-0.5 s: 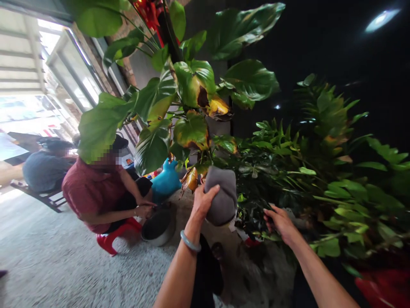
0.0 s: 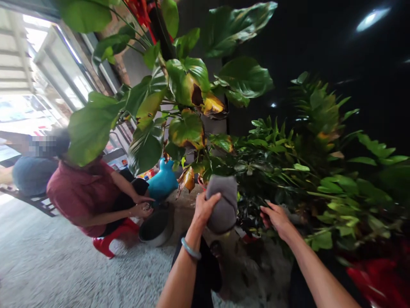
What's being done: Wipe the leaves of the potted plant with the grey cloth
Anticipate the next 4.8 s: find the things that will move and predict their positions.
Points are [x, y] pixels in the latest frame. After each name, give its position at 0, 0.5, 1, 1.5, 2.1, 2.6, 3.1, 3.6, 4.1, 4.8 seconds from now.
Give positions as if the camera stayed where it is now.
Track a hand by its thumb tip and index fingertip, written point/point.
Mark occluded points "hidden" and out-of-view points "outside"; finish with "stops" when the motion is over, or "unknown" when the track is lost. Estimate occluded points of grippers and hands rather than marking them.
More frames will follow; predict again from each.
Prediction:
grey cloth with yellow underside: [222, 204] [225, 221] [226, 216] [232, 213] [227, 215] [223, 212] [225, 206] [230, 201] [225, 185] [222, 231]
left hand: [221, 194]/[219, 195] [226, 211]/[225, 213] [226, 206]/[226, 207] [233, 205]/[232, 206] [226, 207]/[225, 209] [225, 201]/[223, 203] [229, 197]/[227, 198] [230, 192]/[227, 194] [225, 185]/[222, 186] [217, 216]/[215, 219]

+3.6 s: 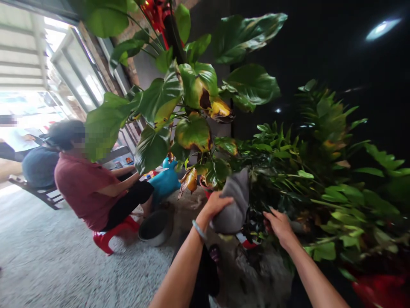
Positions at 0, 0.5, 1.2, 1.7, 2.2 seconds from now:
grey cloth with yellow underside: [232, 204] [228, 187] [223, 233] [249, 236] [330, 185]
left hand: [232, 195]/[229, 196] [227, 187]/[225, 188] [219, 218]/[216, 220] unknown
right hand: [263, 212]/[264, 215] [261, 211]/[264, 215] [263, 215]/[265, 217] [242, 242]/[246, 233] [317, 187]/[330, 185]

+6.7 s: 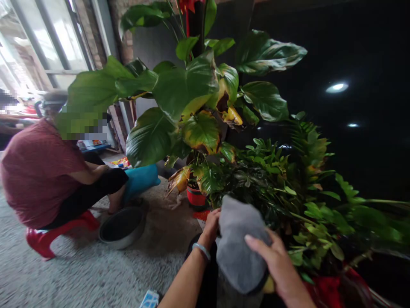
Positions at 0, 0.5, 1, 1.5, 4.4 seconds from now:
grey cloth with yellow underside: [242, 244] [251, 245] [239, 266] [237, 258] [222, 238]
left hand: [224, 211]/[223, 210] [228, 207]/[224, 213] [226, 207]/[222, 214] [226, 208]/[221, 215] [210, 212]/[208, 210]
right hand: [245, 235]/[246, 227] [256, 233]/[255, 230] [249, 244]/[247, 246] [246, 236]/[243, 238] [227, 236]/[226, 234]

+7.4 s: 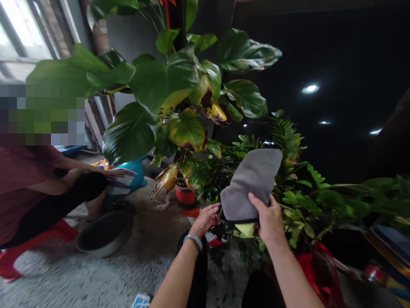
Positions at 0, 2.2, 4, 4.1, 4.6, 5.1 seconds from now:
grey cloth with yellow underside: [250, 187] [246, 195] [213, 208] [215, 212] [220, 222] [215, 238]
left hand: [222, 208]/[222, 206] [221, 212]/[216, 217] [212, 210]/[211, 215] [210, 209]/[209, 211] [222, 231]/[221, 221] [217, 236]/[214, 228]
right hand: [246, 197]/[249, 192] [246, 202]/[249, 200] [214, 211]/[216, 209] [217, 215]/[218, 211] [223, 231]/[220, 223] [256, 207]/[265, 199]

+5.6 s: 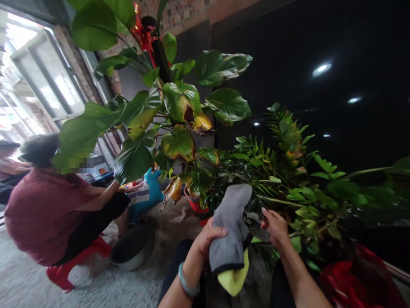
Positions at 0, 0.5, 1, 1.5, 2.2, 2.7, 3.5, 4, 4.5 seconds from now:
grey cloth with yellow underside: [231, 233] [247, 236] [244, 235] [243, 236] [240, 199] [244, 209] [242, 227] [243, 228] [240, 227]
left hand: [228, 232]/[232, 220] [249, 233]/[250, 223] [247, 233]/[248, 223] [247, 235]/[247, 226] [238, 198]/[241, 190] [240, 208]/[243, 199] [248, 223]/[247, 215] [250, 224]/[249, 216] [245, 228]/[244, 220]
right hand: [259, 207]/[265, 214] [265, 212]/[272, 219] [264, 214]/[268, 216] [262, 215]/[269, 219] [264, 212]/[269, 219] [265, 212]/[271, 218] [264, 217]/[270, 219] [263, 215]/[270, 221] [265, 214]/[272, 217]

